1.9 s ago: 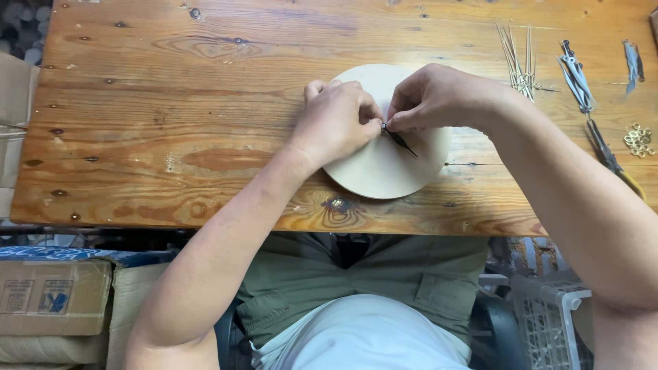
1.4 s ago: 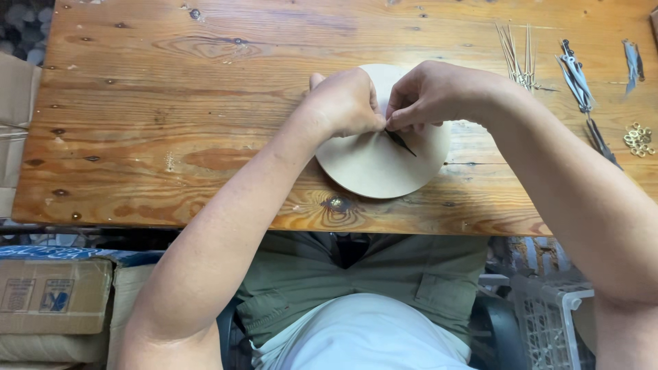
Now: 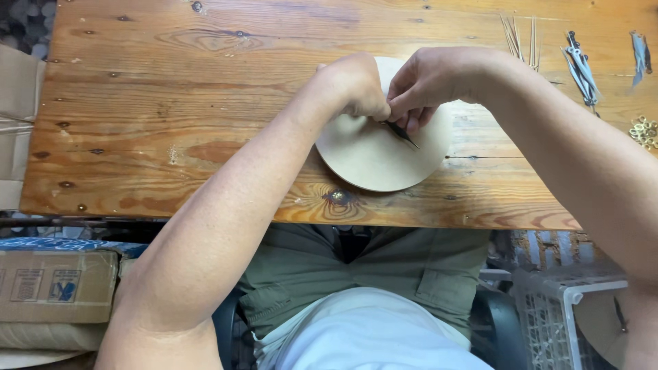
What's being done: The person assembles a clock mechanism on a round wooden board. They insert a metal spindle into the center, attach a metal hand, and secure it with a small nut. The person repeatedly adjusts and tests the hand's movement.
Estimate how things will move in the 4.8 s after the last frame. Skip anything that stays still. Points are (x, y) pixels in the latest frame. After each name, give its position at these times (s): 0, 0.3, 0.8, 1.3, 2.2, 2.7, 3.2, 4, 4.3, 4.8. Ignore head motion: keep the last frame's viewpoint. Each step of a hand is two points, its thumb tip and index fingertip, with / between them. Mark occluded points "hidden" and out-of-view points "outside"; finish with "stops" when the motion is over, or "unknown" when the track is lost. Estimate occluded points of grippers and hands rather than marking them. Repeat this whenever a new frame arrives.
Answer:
left hand: (380, 117)/(369, 107) (381, 120)/(368, 112) (383, 122)/(368, 112) (379, 117)/(369, 112) (381, 115)/(372, 113) (377, 114)/(380, 123) (377, 123)/(383, 122) (382, 122)/(381, 123) (382, 123)/(381, 124) (380, 126)/(378, 127)

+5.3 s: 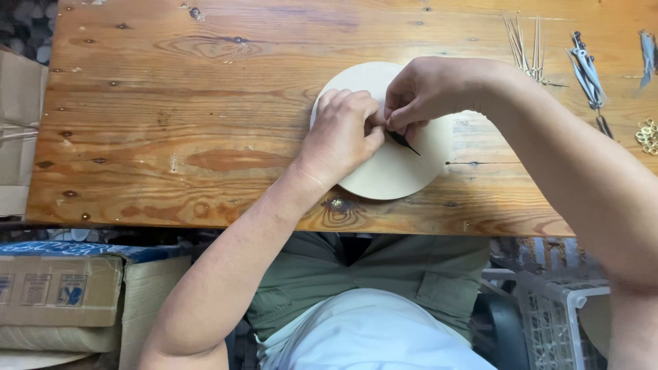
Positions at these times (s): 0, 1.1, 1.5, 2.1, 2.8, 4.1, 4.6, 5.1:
round wooden clock board: (382, 131) (382, 131) (382, 131) (382, 131) (382, 131) (385, 131) (395, 116) (397, 126)
black metal clock hand: (400, 139) (400, 138) (401, 138) (400, 139) (397, 130) (403, 130) (411, 107) (416, 121)
left hand: (379, 130)/(375, 134) (380, 128)/(380, 128) (380, 127)/(380, 128) (379, 129)/(379, 130) (371, 129)/(379, 121) (365, 217)/(362, 107) (368, 175)/(353, 102) (377, 200)/(359, 119)
right hand: (393, 125)/(394, 131) (386, 124)/(392, 128) (385, 124)/(393, 128) (388, 122)/(395, 127) (402, 141)/(403, 127) (427, 144)/(445, 98) (481, 131)/(461, 85) (446, 156)/(438, 105)

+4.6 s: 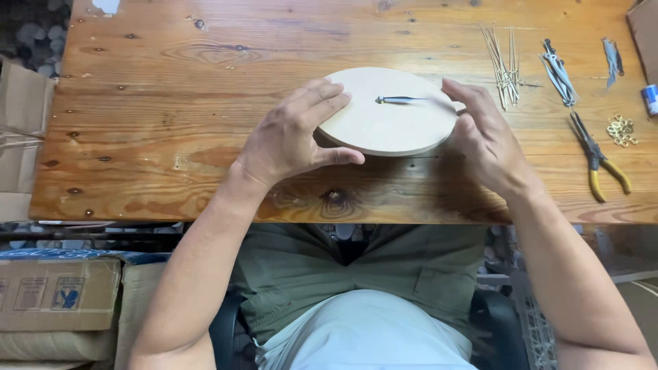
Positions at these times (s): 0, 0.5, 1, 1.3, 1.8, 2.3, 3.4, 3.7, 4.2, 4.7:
round wooden clock board: (385, 110) (388, 121) (384, 127) (382, 127) (382, 127) (382, 127) (382, 127) (382, 127) (384, 126) (389, 111)
black metal clock hand: (399, 100) (404, 114) (401, 123) (400, 122) (396, 123) (395, 124) (399, 122) (399, 123) (401, 119) (406, 99)
left hand: (361, 164)/(346, 99) (371, 188)/(352, 114) (371, 155)/(357, 121) (377, 123)/(380, 116) (380, 123)/(380, 123) (380, 122)/(378, 122) (381, 122)/(384, 121) (381, 132)/(384, 108) (357, 195)/(355, 90) (364, 168)/(334, 62)
right hand: (463, 119)/(444, 84) (434, 151)/(424, 101) (431, 182)/(417, 126) (421, 129)/(414, 116) (413, 136)/(403, 127) (412, 137)/(403, 126) (428, 130)/(428, 112) (443, 122)/(444, 98) (448, 118)/(439, 99) (458, 118)/(455, 86)

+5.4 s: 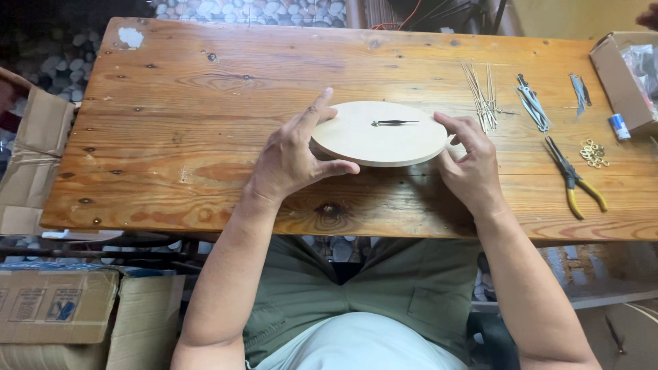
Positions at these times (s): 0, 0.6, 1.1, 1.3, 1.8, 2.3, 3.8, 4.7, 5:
round wooden clock board: (378, 133) (385, 139) (388, 148) stops
black metal clock hand: (393, 122) (396, 127) (402, 139) (402, 141) (403, 140) (400, 140) (401, 140) (390, 130) (387, 128)
left hand: (358, 176)/(330, 91) (374, 195)/(347, 135) (383, 215)/(357, 151) (386, 200)/(364, 151) (376, 163)/(380, 147) (376, 160)/(371, 154) (376, 156)/(367, 158) (379, 169)/(370, 170) (374, 142)/(357, 110)
right hand: (434, 138)/(436, 113) (435, 142)/(437, 115) (457, 144)/(448, 127) (445, 149)/(433, 137) (405, 164)/(394, 155) (400, 161)/(391, 153) (399, 164)/(391, 154) (416, 144)/(416, 138) (402, 144)/(400, 142)

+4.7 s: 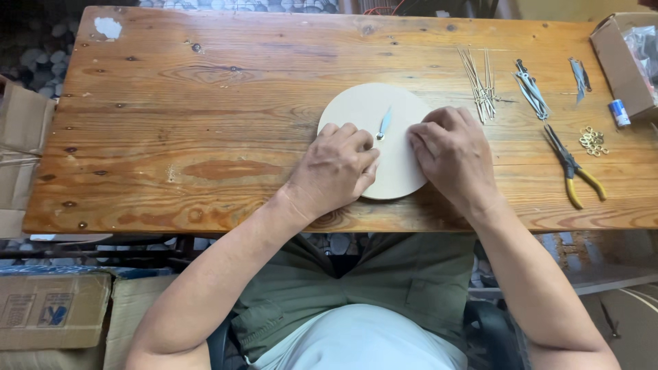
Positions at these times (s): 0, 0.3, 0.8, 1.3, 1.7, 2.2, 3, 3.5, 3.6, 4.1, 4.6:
round wooden clock board: (377, 141) (381, 140) (381, 140) (381, 140) (381, 140) (381, 140) (381, 140) (381, 140) (381, 140) (381, 141) (392, 132)
left hand: (375, 164)/(366, 165) (369, 135)/(351, 102) (378, 134)/(353, 95) (381, 135)/(350, 93) (379, 137)/(350, 91) (376, 137)/(350, 89) (377, 136)/(352, 99) (377, 133)/(352, 96) (375, 130)/(346, 85) (341, 158)/(339, 107) (354, 178)/(340, 85)
right hand: (413, 136)/(413, 130) (398, 136)/(396, 134) (391, 141)/(392, 138) (390, 141)/(391, 140) (389, 144)/(391, 141) (390, 139)/(391, 140) (382, 137)/(395, 141) (385, 139)/(396, 140) (396, 130)/(403, 135) (426, 125)/(433, 113) (457, 108)/(442, 101)

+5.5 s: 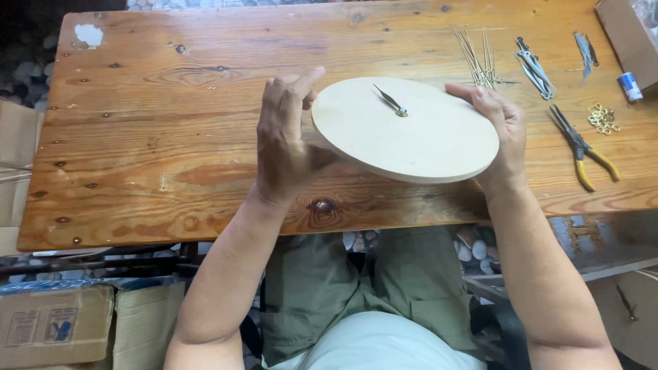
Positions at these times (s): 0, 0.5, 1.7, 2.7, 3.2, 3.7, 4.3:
round wooden clock board: (405, 128) (406, 152) (381, 126) (358, 132) stops
black metal clock hand: (390, 100) (383, 120) (379, 99) (367, 114) (376, 120) (379, 125) (382, 126)
left hand: (361, 157)/(320, 73) (372, 177)/(329, 111) (322, 122)/(325, 87) (311, 82)/(325, 70) (342, 72)/(342, 64) (377, 137)/(374, 113) (375, 132)/(371, 127)
right hand: (477, 92)/(451, 90) (464, 104)/(440, 96) (451, 110)/(442, 84) (413, 168)/(414, 102) (413, 173)/(423, 139) (408, 118)/(404, 106) (403, 127)/(397, 123)

